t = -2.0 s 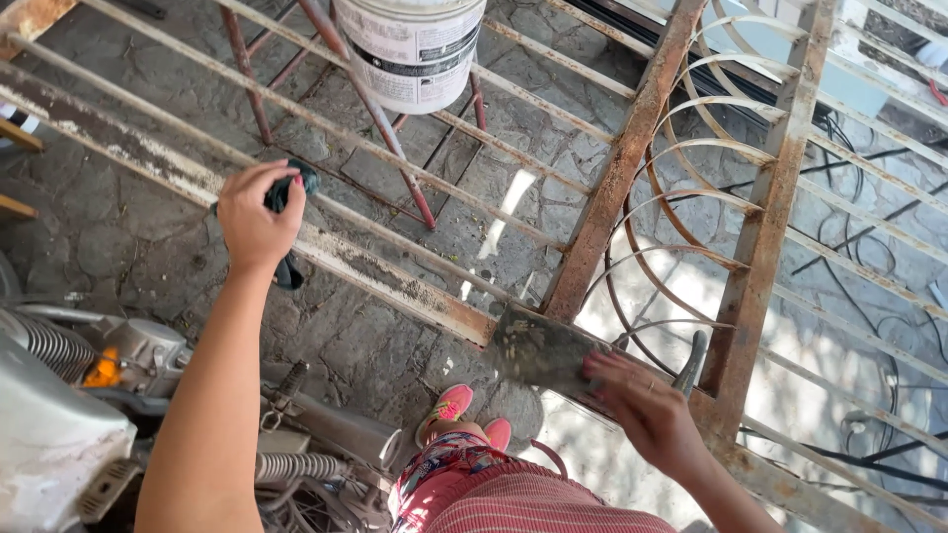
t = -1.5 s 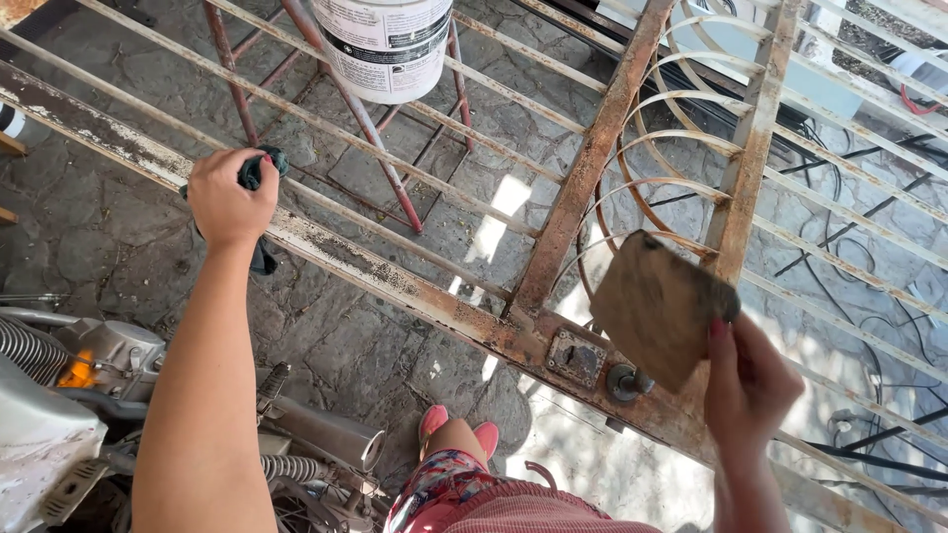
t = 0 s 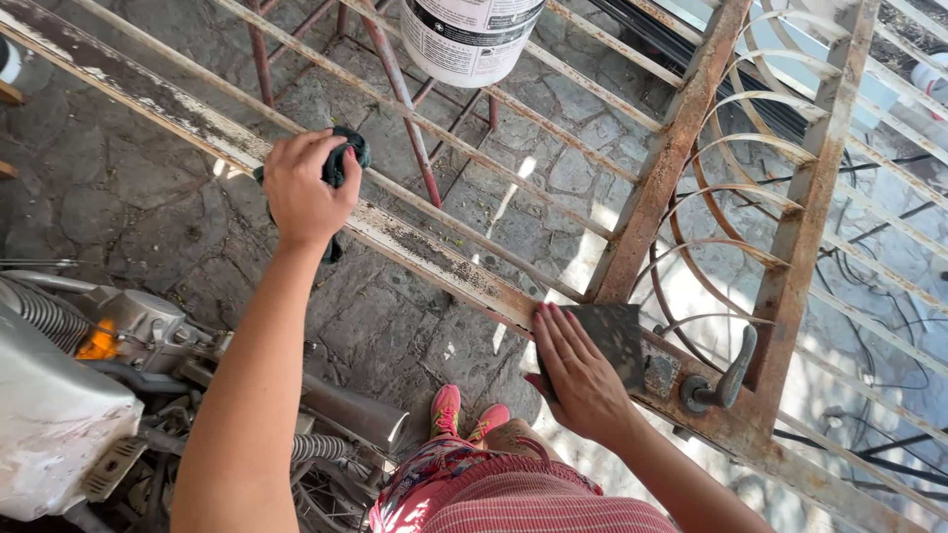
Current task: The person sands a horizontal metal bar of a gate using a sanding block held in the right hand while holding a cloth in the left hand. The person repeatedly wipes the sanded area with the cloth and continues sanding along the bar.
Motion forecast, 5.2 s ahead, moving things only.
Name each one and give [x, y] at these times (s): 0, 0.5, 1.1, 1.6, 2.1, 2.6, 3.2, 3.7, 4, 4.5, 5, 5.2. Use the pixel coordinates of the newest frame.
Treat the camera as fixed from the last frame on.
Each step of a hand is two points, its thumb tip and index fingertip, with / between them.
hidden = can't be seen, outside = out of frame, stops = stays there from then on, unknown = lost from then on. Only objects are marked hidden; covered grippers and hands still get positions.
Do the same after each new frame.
sandpaper sheet: [591, 349] [585, 336] [618, 349] [585, 321] [620, 342] [587, 300] [613, 326] [574, 312] [582, 320] [601, 355] [591, 346] [570, 323]
right hand: [525, 376]/[533, 317] [524, 361]/[526, 310] [551, 388]/[548, 330] [535, 369]/[524, 320] [568, 387]/[552, 337] [544, 363]/[523, 313] [571, 387]/[547, 334] [525, 370]/[518, 309] [533, 373]/[526, 314] [548, 386]/[539, 332] [532, 374]/[532, 317] [520, 356]/[520, 299]

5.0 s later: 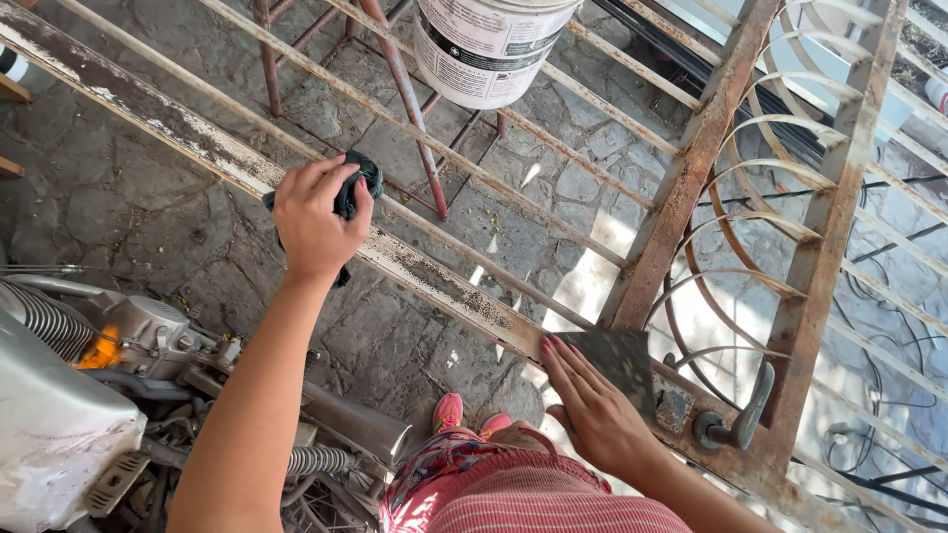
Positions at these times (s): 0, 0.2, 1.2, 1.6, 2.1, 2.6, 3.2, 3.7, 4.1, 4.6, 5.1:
dark green cloth: [344, 198] [338, 191] [342, 198] [338, 189] [341, 194] [338, 192] [336, 193] [332, 196] [400, 237] stops
sandpaper sheet: [601, 379] [581, 354] [583, 359] [597, 347] [614, 342] [574, 308] [580, 323] [611, 336] [624, 326] [599, 312] [555, 296]
left hand: [359, 176]/[354, 161] [358, 174]/[354, 158] [357, 173]/[353, 160] [358, 176]/[355, 164] [356, 175]/[357, 164] [354, 176]/[355, 164] [352, 176]/[351, 167] [350, 171]/[347, 162] [418, 214]/[415, 204] stops
right hand: [541, 405]/[541, 346] [528, 386]/[530, 328] [529, 388]/[522, 331] [550, 393]/[533, 341] [566, 386]/[545, 340] [536, 368]/[508, 320] [544, 396]/[515, 346] [573, 393]/[540, 345] [595, 397]/[556, 355] [568, 378]/[533, 340] [526, 367]/[492, 326]

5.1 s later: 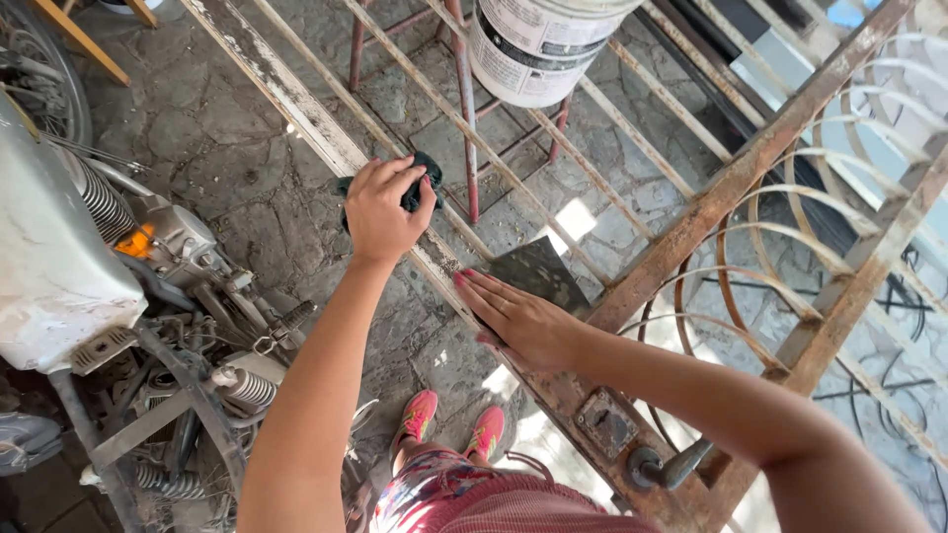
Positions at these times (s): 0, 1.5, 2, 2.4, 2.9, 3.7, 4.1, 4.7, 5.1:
sandpaper sheet: [530, 284] [555, 316] [533, 304] [530, 311] [536, 313] [537, 316] [516, 305] [570, 354] [572, 355]
right hand: [485, 345]/[463, 294] [507, 356]/[485, 304] [492, 337]/[471, 284] [488, 343]/[466, 289] [491, 350]/[470, 298] [492, 354]/[473, 303] [477, 342]/[457, 290] [524, 387]/[506, 330] [527, 406]/[500, 350]

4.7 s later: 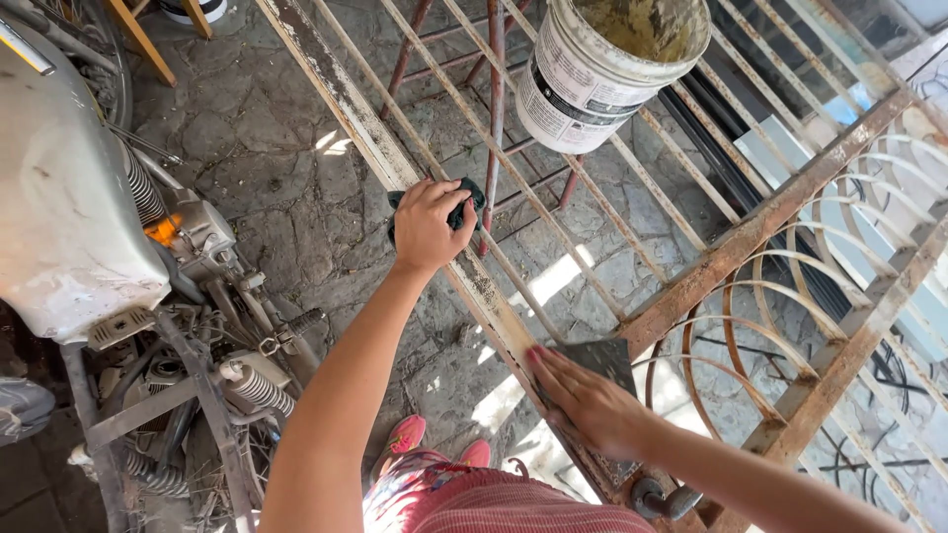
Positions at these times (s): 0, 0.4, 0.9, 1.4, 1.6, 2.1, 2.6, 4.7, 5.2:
dark green cloth: [449, 212] [446, 212] [446, 208] [449, 206] [446, 209] [447, 211] [449, 205] [543, 358] [511, 444]
sandpaper sheet: [587, 381] [586, 383] [580, 367] [590, 362] [593, 364] [595, 371] [578, 347] hidden hidden
left hand: [470, 201]/[469, 191] [467, 200]/[466, 190] [466, 201]/[467, 191] [467, 200]/[469, 192] [464, 202]/[467, 194] [464, 204]/[466, 192] [469, 202]/[466, 190] [551, 372]/[551, 345] [496, 397]/[500, 370]
right hand: [540, 408]/[528, 351] [538, 428]/[519, 370] [528, 413]/[513, 358] [536, 412]/[526, 354] [534, 408]/[524, 350] [535, 405]/[528, 344] [518, 378]/[514, 319] unknown

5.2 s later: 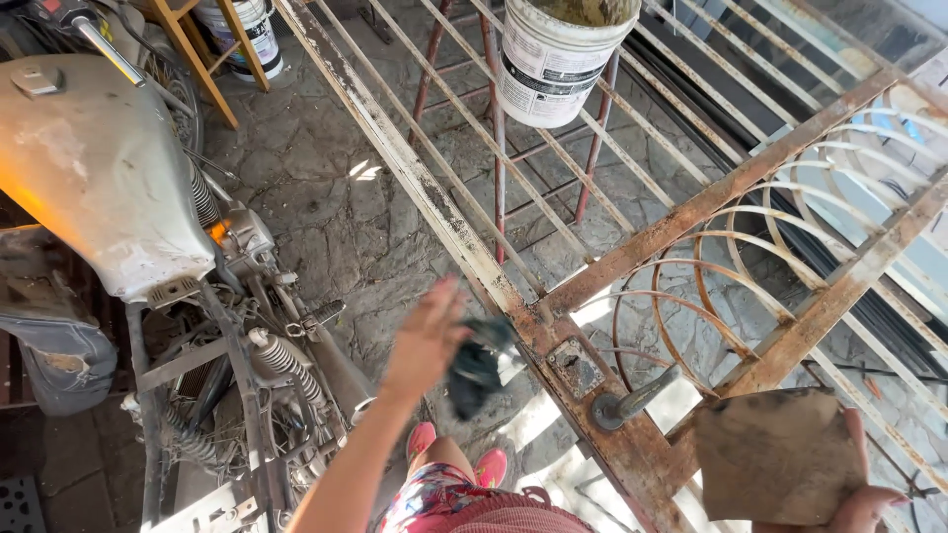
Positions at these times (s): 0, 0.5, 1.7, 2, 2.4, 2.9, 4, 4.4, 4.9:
dark green cloth: [477, 364] [320, 301] [409, 168] stops
sandpaper sheet: hidden hidden [547, 325] [545, 291] [547, 284] [554, 295] [544, 286] [535, 275] [512, 253]
left hand: [464, 322]/[467, 297] [291, 268]/[296, 305] [455, 160]/[452, 155] [456, 158]/[452, 155] [457, 159]/[452, 157] [449, 149]/[445, 161] stops

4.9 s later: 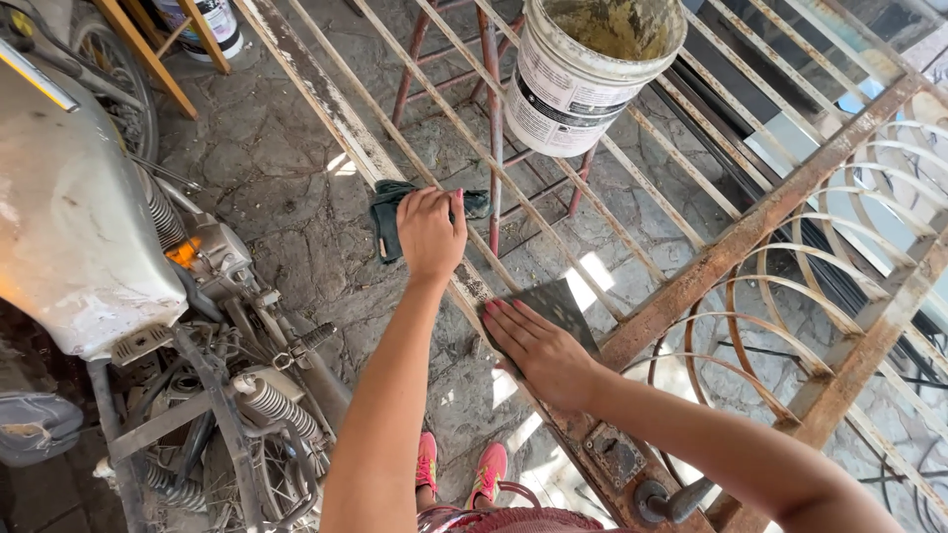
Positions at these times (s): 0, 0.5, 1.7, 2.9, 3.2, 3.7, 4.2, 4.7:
sandpaper sheet: [541, 327] [555, 350] [530, 312] [559, 339] [574, 346] [608, 382] [624, 425] [581, 406]
right hand: [495, 373]/[486, 327] [505, 382]/[497, 339] [489, 341]/[485, 297] [516, 372]/[512, 325] [526, 391]/[521, 337] [548, 426]/[546, 369] [546, 458]/[548, 397] [513, 432]/[524, 379]

